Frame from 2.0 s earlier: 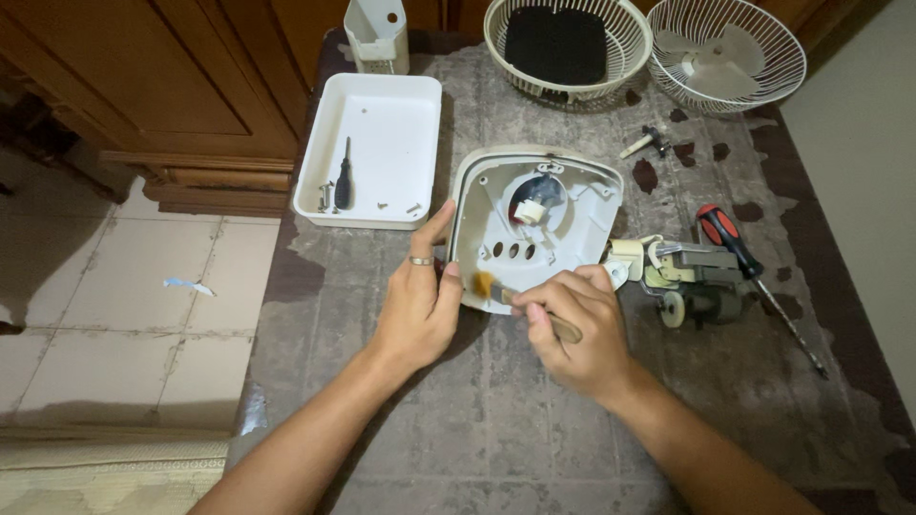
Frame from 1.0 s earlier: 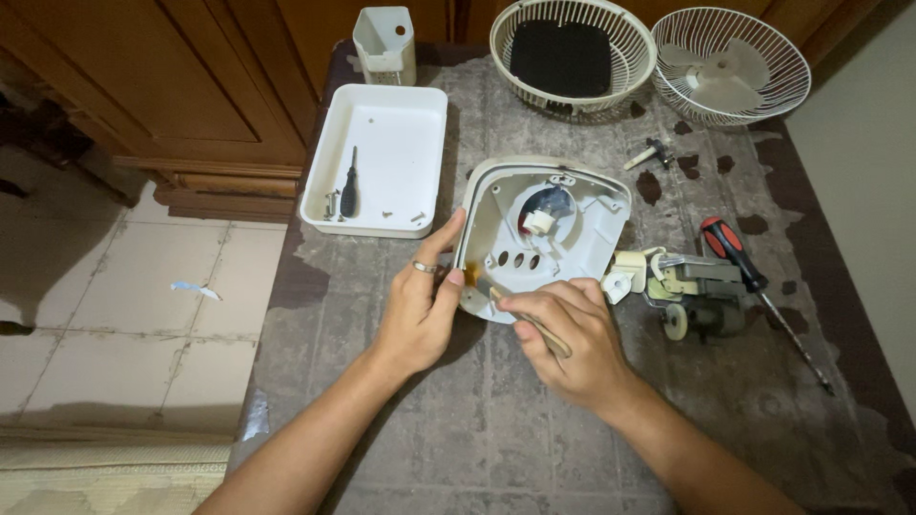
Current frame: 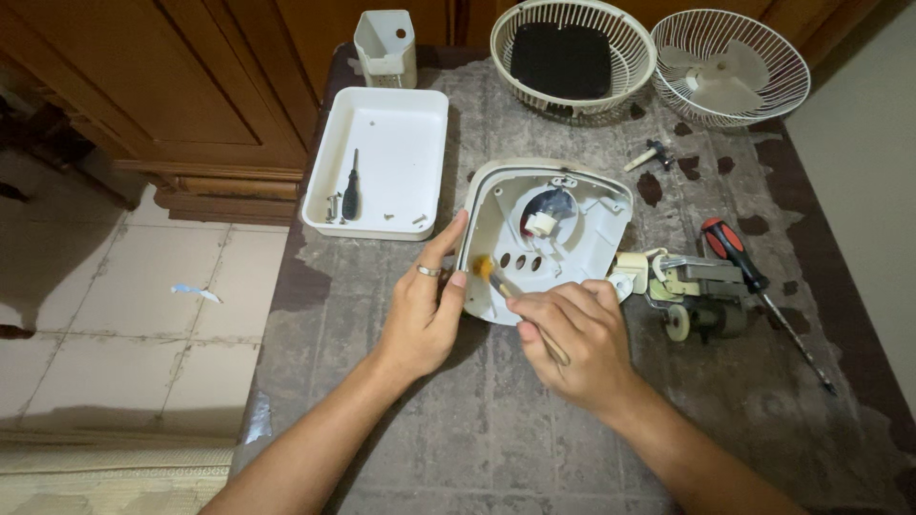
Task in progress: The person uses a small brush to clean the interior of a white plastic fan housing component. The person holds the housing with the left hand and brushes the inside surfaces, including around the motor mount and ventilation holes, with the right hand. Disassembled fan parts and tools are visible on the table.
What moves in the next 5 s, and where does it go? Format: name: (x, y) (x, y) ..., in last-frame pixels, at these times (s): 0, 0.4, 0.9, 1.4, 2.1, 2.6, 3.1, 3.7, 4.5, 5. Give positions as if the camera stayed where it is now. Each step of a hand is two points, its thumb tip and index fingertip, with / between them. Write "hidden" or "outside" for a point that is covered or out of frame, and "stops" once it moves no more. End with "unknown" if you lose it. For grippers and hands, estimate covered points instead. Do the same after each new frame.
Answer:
small wooden-handled brush: (521, 308) (544, 302) (546, 297) (551, 320) (548, 299) (547, 300) (543, 302) (523, 304) stops
right hand: (519, 321)/(517, 311) (545, 307)/(541, 301) (549, 304)/(540, 297) (556, 312)/(544, 319) (549, 299)/(544, 296) (545, 302)/(543, 296) (544, 304)/(541, 297) (517, 323)/(518, 295) stops

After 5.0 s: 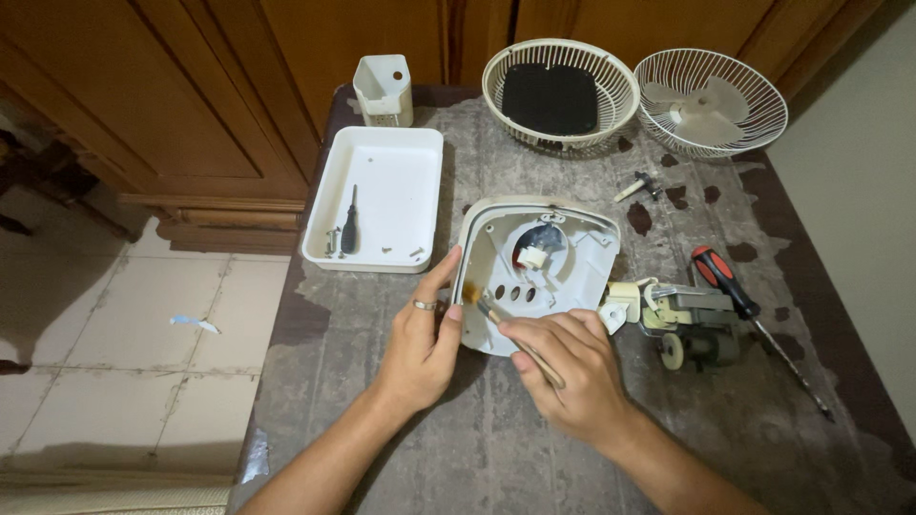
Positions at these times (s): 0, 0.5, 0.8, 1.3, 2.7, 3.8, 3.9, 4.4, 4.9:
small wooden-handled brush: (514, 335) (513, 330) (515, 332) (523, 320) (540, 329) (492, 318) stops
left hand: (454, 307)/(454, 249) (456, 307)/(454, 249) (458, 307)/(455, 248) (455, 307)/(453, 250) (456, 305)/(448, 250) (449, 320)/(425, 250) stops
right hand: (512, 353)/(508, 329) (513, 353)/(508, 327) (513, 351)/(511, 325) (520, 342)/(516, 318) (539, 338)/(537, 325) (496, 340)/(488, 310) (493, 336)/(487, 311) (489, 329)/(491, 310) (491, 324)/(492, 307)

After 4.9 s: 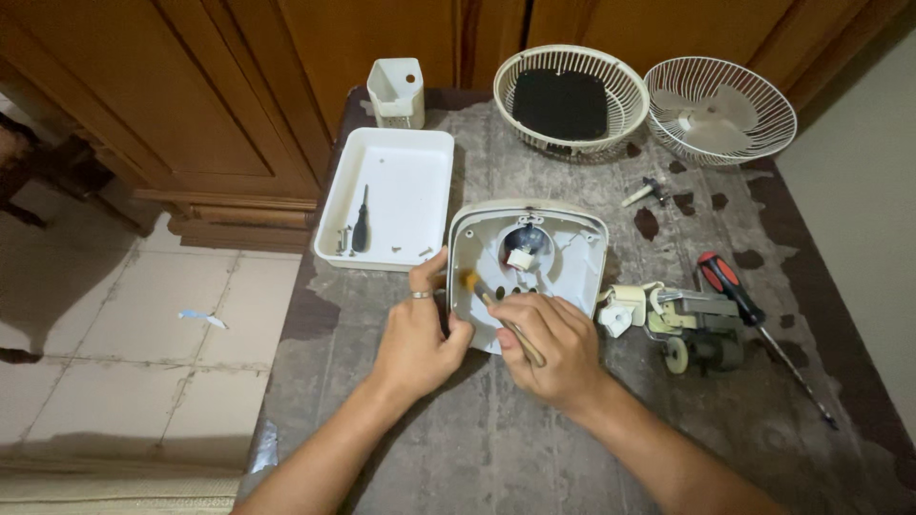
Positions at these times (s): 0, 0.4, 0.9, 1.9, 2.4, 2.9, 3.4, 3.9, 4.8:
small wooden-handled brush: (504, 318) (511, 320) (504, 318) (536, 318) (536, 317) (530, 328) (538, 318) stops
right hand: (496, 325)/(498, 308) (507, 321)/(505, 313) (502, 321)/(500, 313) (534, 318)/(531, 315) (533, 323)/(531, 317) (527, 327)/(527, 329) (537, 324)/(533, 319) stops

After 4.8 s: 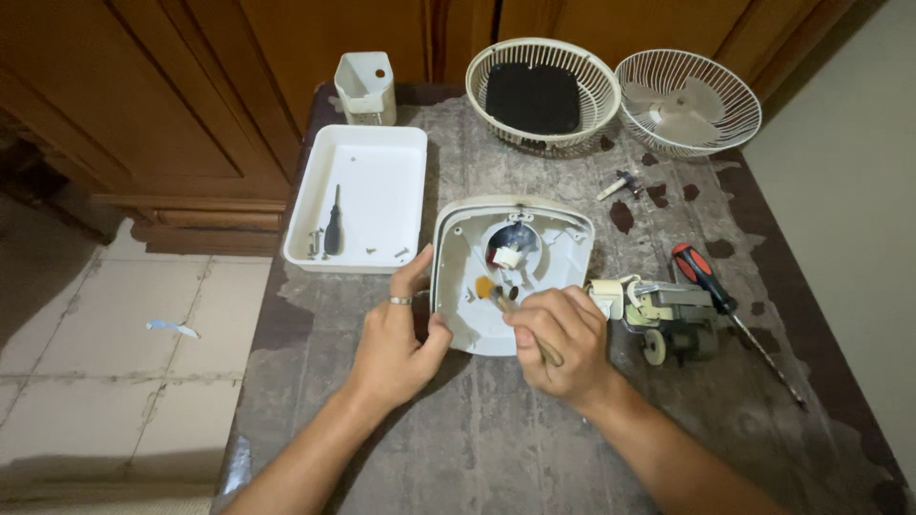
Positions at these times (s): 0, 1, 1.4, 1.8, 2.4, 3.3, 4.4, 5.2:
small wooden-handled brush: (518, 319) (516, 315) (518, 319) (514, 320) (525, 321) (518, 318) (499, 323) (491, 315)
right hand: (517, 321)/(513, 319) (517, 325)/(513, 320) (515, 326)/(514, 322) (513, 327)/(512, 322) (524, 323)/(522, 322) (514, 325)/(512, 322) (495, 332)/(500, 325) (485, 340)/(485, 324)

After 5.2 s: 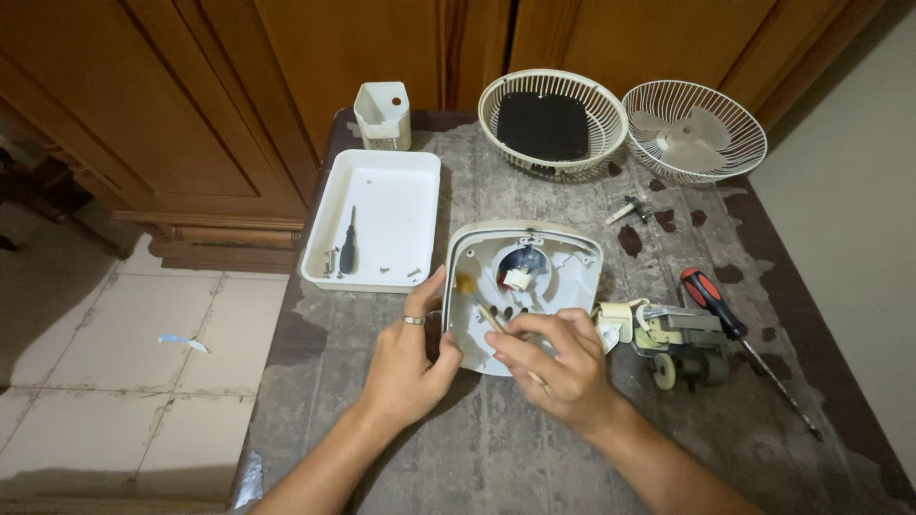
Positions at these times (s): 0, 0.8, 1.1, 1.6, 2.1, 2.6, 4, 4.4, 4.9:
small wooden-handled brush: (502, 332) (507, 327) (508, 326) (507, 321) (529, 336) (523, 342) (500, 323) (511, 314) (512, 311)
right hand: (496, 357)/(496, 341) (503, 344)/(505, 327) (506, 340)/(505, 328) (507, 341)/(506, 330) (522, 350)/(524, 345) (513, 356)/(523, 353) (489, 349)/(489, 331) (496, 329)/(502, 317) (494, 322)/(504, 313)

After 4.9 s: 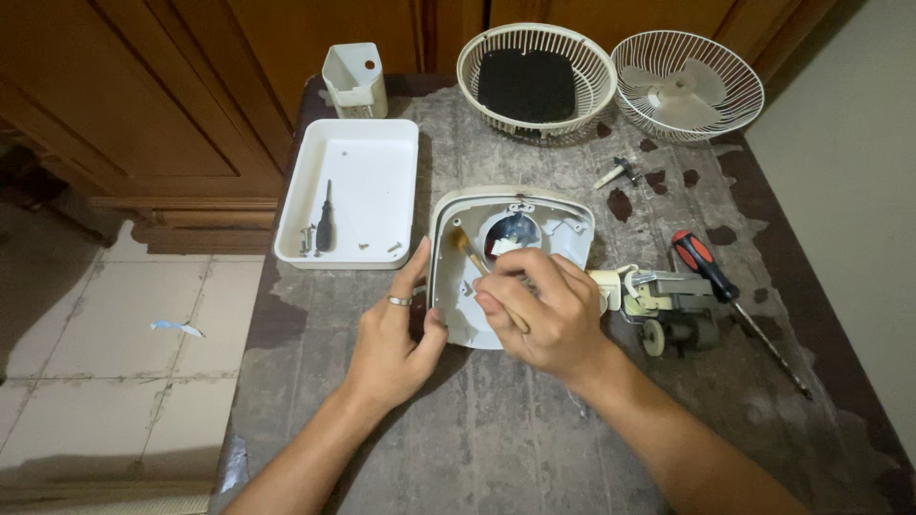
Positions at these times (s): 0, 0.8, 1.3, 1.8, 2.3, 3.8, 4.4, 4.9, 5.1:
small wooden-handled brush: (491, 280) (488, 278) (494, 281) (495, 280) (492, 280) (494, 295) (503, 289) (493, 283) (489, 300)
right hand: (473, 293)/(483, 284) (474, 296)/(482, 283) (479, 305)/(485, 286) (482, 299)/(487, 285) (483, 304)/(486, 286) (482, 305)/(484, 292) (496, 297)/(500, 295) (485, 310)/(490, 292) (478, 312)/(484, 300)

